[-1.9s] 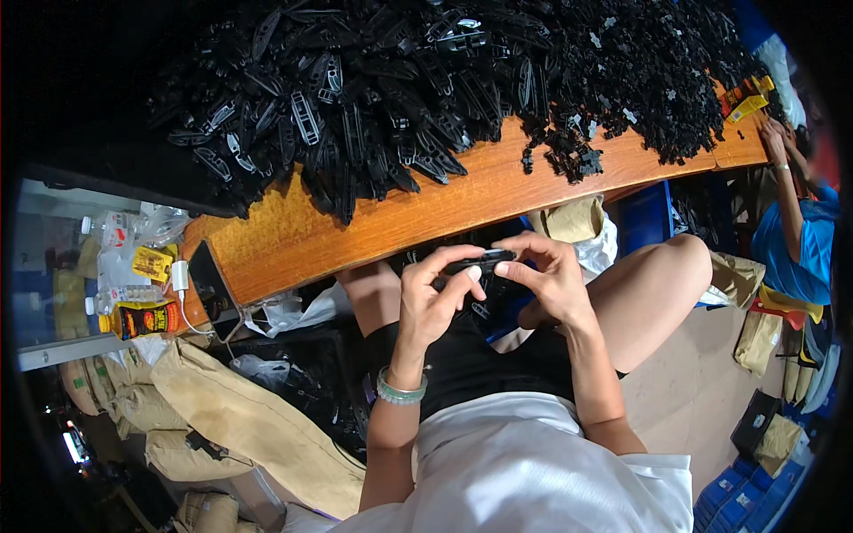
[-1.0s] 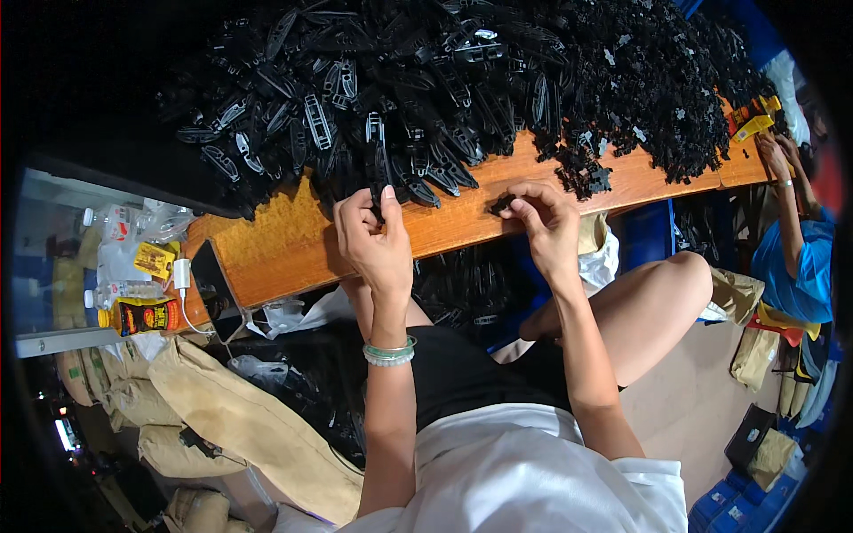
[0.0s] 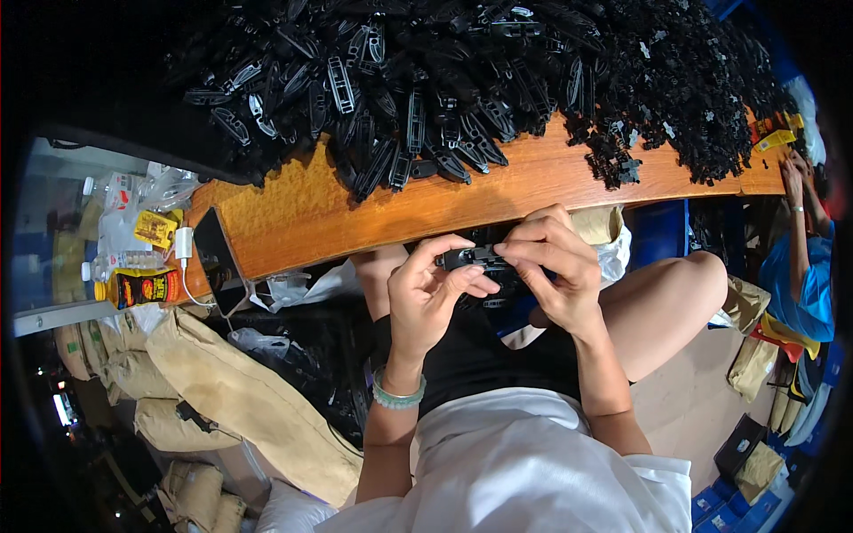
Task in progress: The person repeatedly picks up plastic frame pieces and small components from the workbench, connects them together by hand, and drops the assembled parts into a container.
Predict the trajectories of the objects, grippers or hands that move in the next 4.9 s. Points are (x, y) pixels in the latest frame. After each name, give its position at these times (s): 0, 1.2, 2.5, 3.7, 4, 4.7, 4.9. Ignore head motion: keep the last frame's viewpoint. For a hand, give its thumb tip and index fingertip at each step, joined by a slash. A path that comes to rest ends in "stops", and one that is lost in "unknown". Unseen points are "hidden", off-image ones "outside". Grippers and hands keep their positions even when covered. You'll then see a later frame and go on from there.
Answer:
black plastic frame piece: hidden (396, 181) (473, 256) hidden hidden hidden hidden
black plastic frame piece: hidden hidden (414, 190) (427, 200) (459, 209) (480, 263) (498, 263)
small black plastic clip: hidden (580, 170) (494, 250) hidden hidden hidden hidden
small black plastic clip: hidden hidden hidden (585, 178) (564, 196) (504, 253) hidden
left hand: (477, 267)/(471, 244) (398, 179)/(390, 161) (486, 265)/(479, 244) (412, 213)/(409, 187) (440, 230)/(437, 208) (497, 274)/(493, 251) (498, 276)/(494, 257)
right hand: (511, 261)/(502, 249) (583, 184)/(593, 169) (517, 259)/(510, 243) (594, 183)/(597, 177) (573, 205)/(567, 188) (518, 271)/(519, 252) (512, 273)/(516, 249)

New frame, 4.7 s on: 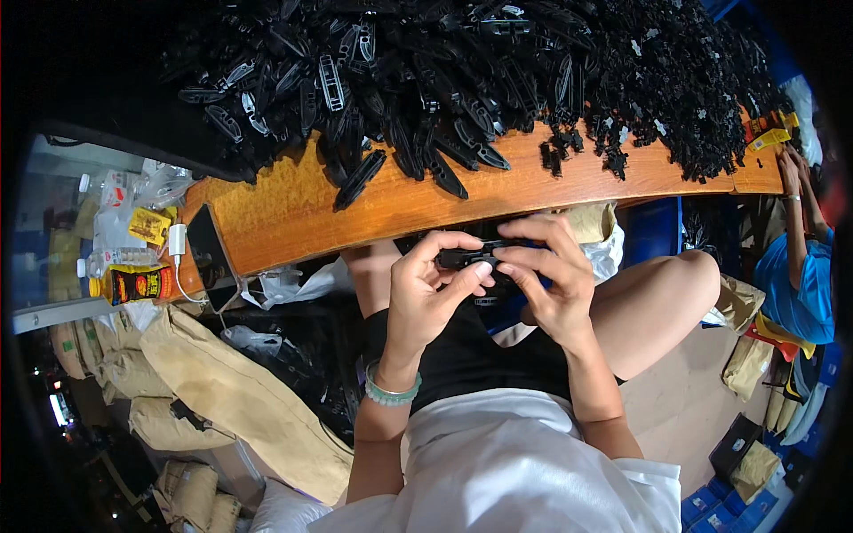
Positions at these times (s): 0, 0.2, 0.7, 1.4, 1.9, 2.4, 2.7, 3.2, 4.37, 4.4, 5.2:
black plastic frame piece: (467, 257) (484, 258) hidden hidden hidden hidden hidden hidden hidden hidden hidden
black plastic frame piece: (360, 179) (360, 179) (361, 177) (372, 168) (435, 240) (465, 237) (488, 251) hidden hidden hidden hidden
black plastic frame piece: hidden hidden hidden hidden (402, 165) (402, 165) (402, 165) (390, 170) (481, 242) (481, 244) (478, 249)
small black plastic clip: hidden hidden (571, 184) (520, 200) (461, 234) hidden hidden hidden hidden hidden hidden
small black plastic clip: hidden hidden hidden (535, 155) (535, 155) (535, 155) (535, 155) (532, 159) (504, 234) (504, 236) (497, 247)
left hand: (484, 269)/(480, 246) (486, 272)/(482, 252) (364, 197)/(344, 176) (367, 192)/(365, 182) (440, 254)/(436, 228) (462, 250)/(449, 237) (485, 259)/(486, 244) (398, 179)/(378, 164) (490, 255)/(483, 232) (490, 255)/(484, 233) (490, 260)/(490, 238)
right hand: (505, 266)/(505, 247) (500, 269)/(503, 245) (561, 176)/(574, 170) (535, 216)/(535, 201) (482, 243)/(477, 229) (486, 254)/(487, 226) (509, 257)/(507, 241) (545, 170)/(552, 162) (509, 258)/(507, 232) (509, 259)/(508, 230) (509, 254)/(514, 242)

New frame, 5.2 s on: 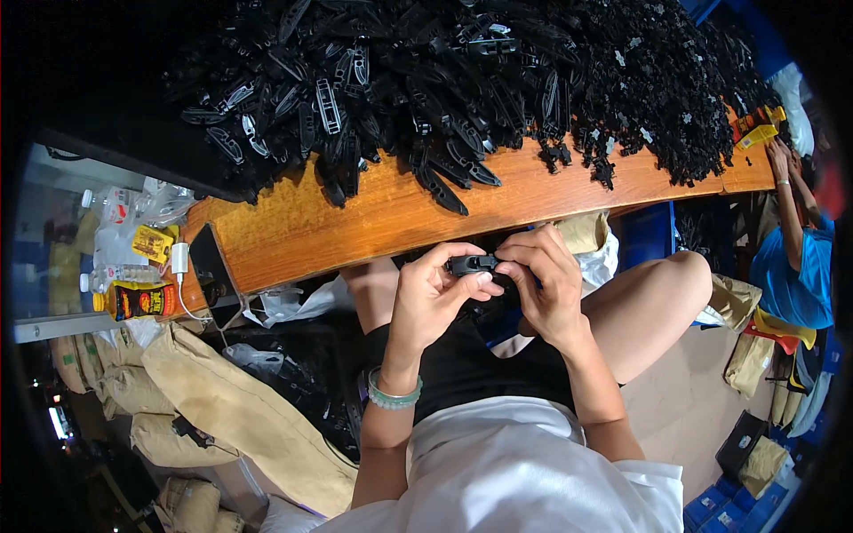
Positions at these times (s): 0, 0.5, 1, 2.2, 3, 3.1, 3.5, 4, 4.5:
black plastic frame piece: (443, 192) (443, 192) (448, 203) (468, 253) hidden hidden hidden hidden hidden
black plastic frame piece: (449, 171) (449, 171) (449, 171) (449, 171) (438, 172) (437, 193) (458, 210) (486, 263) (469, 257)
small black plastic clip: hidden hidden (541, 176) (496, 247) hidden hidden hidden hidden hidden
small black plastic clip: hidden hidden hidden hidden (541, 153) (539, 159) (517, 191) (491, 240) (486, 252)
left hand: (484, 274)/(483, 253) (476, 268)/(474, 255) (430, 207)/(438, 188) (486, 265)/(483, 247) (464, 190)/(451, 178) (455, 202)/(440, 190) (460, 231)/(453, 226) (480, 275)/(468, 243) (487, 267)/(473, 248)
right hand: (501, 267)/(506, 256) (497, 272)/(495, 255) (547, 187)/(554, 180) (511, 270)/(510, 250) (557, 163)/(551, 147) (558, 166)/(550, 152) (527, 209)/(528, 193) (508, 249)/(502, 234) (505, 274)/(500, 255)

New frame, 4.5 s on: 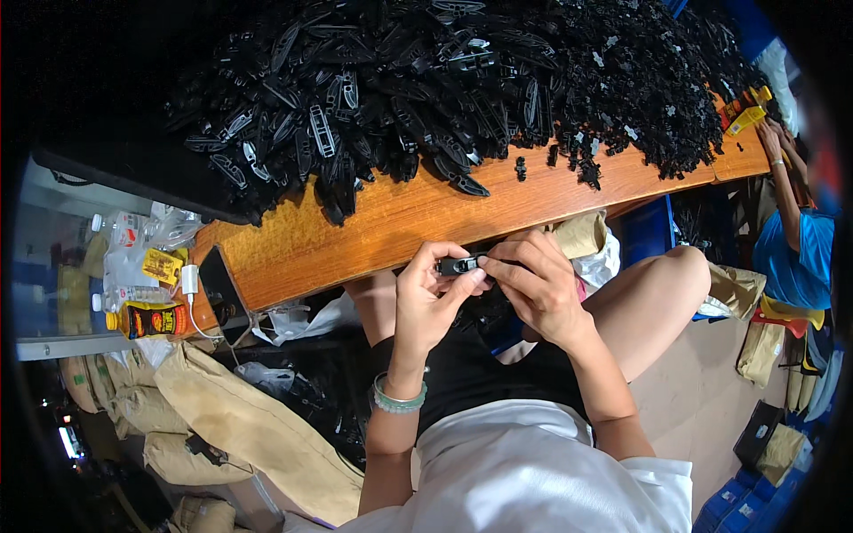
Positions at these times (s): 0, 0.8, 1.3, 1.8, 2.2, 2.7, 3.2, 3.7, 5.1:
black plastic frame piece: (464, 183) (469, 186) (464, 209) (469, 233) (463, 242) (480, 267) hidden hidden hidden
black plastic frame piece: hidden hidden hidden (460, 203) (460, 203) (460, 203) (463, 209) (470, 215) (502, 253)
small black plastic clip: (521, 168) (511, 199) (505, 218) (486, 233) (483, 238) hidden hidden hidden hidden
left hand: (480, 274)/(466, 257) (450, 188)/(451, 170) (463, 222)/(452, 212) (478, 246)/(460, 220) (474, 248)/(456, 233) (482, 274)/(477, 268) (468, 224)/(448, 216) (471, 231)/(455, 228) (489, 248)/(489, 245)
right hand: (497, 279)/(491, 261) (519, 164)/(521, 156) (517, 224)/(512, 214) (495, 233)/(490, 225) (499, 240)/(496, 225) (504, 272)/(507, 260) (550, 159)/(559, 158) (505, 221)/(509, 212) (516, 264)/(513, 247)

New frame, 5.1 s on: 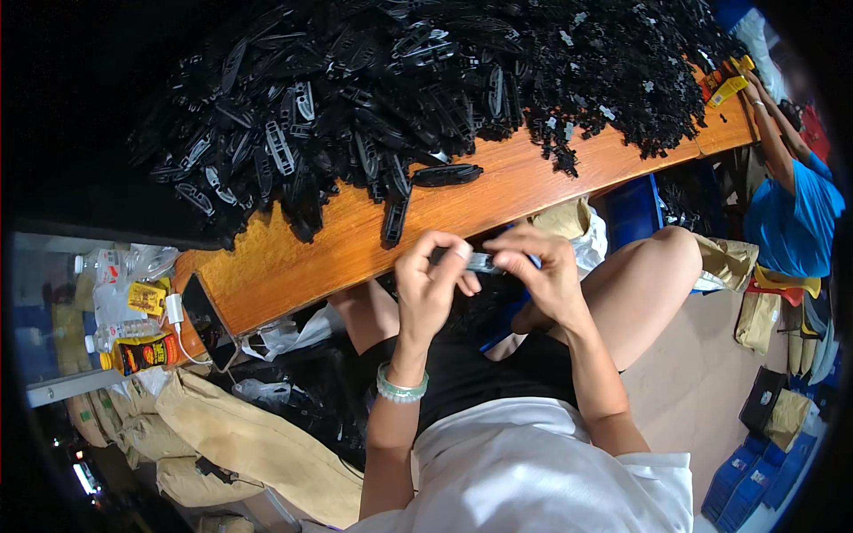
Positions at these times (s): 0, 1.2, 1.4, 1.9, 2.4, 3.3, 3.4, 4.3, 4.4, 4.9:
black plastic frame piece: (446, 175) (468, 217) (469, 236) (460, 264) (477, 269) hidden hidden hidden hidden hidden
black plastic frame piece: (395, 220) (395, 220) (395, 220) (395, 220) (395, 220) (427, 229) (442, 232) (438, 265) (438, 265) hidden
small black plastic clip: hidden (503, 206) (493, 236) (480, 256) hidden hidden hidden hidden hidden hidden
small black plastic clip: hidden hidden hidden hidden hidden (497, 195) (484, 208) (460, 254) (461, 252) hidden
left hand: (465, 250)/(465, 247) (501, 241)/(468, 203) (502, 258)/(468, 219) (488, 267)/(472, 249) (470, 273)/(470, 264) (418, 234)/(417, 227) (430, 241)/(433, 234) (465, 268)/(454, 249) (462, 266)/(451, 248) (435, 230)/(426, 243)
right hand: (496, 264)/(492, 246) (516, 214)/(515, 202) (502, 235)/(501, 226) (488, 259)/(492, 248) (496, 264)/(495, 251) (504, 207)/(509, 198) (487, 224)/(498, 216) (485, 266)/(474, 255) (481, 268)/(475, 250) (531, 204)/(531, 196)

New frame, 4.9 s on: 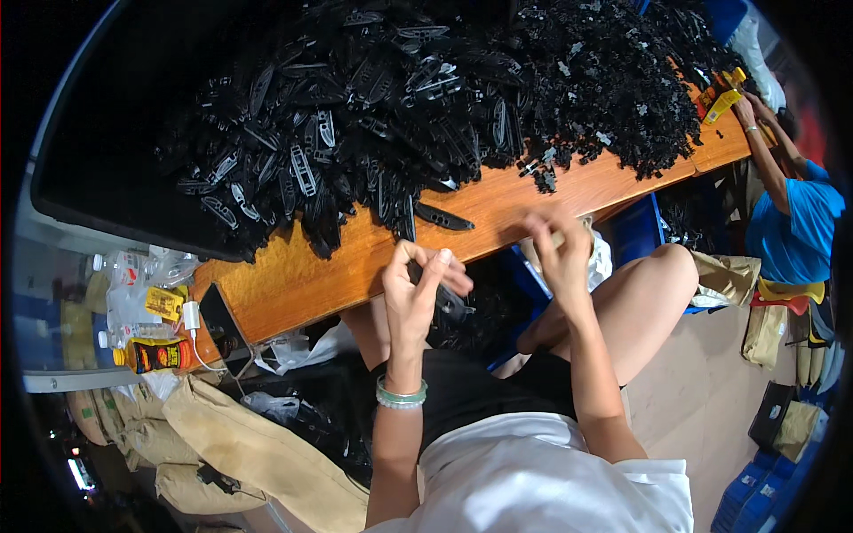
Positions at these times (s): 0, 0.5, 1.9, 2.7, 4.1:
black plastic frame piece: (443, 216) (473, 211) hidden hidden hidden
black plastic frame piece: hidden hidden hidden (445, 259) (455, 281)
left hand: (441, 251)/(433, 263) (467, 226)/(462, 215) (483, 304)/(462, 293) (447, 274)/(432, 257) (453, 280)/(456, 273)
right hand: (530, 227)/(530, 220) (546, 222)/(547, 210) (507, 276)/(507, 265) (505, 232)/(498, 220) (480, 280)/(479, 266)

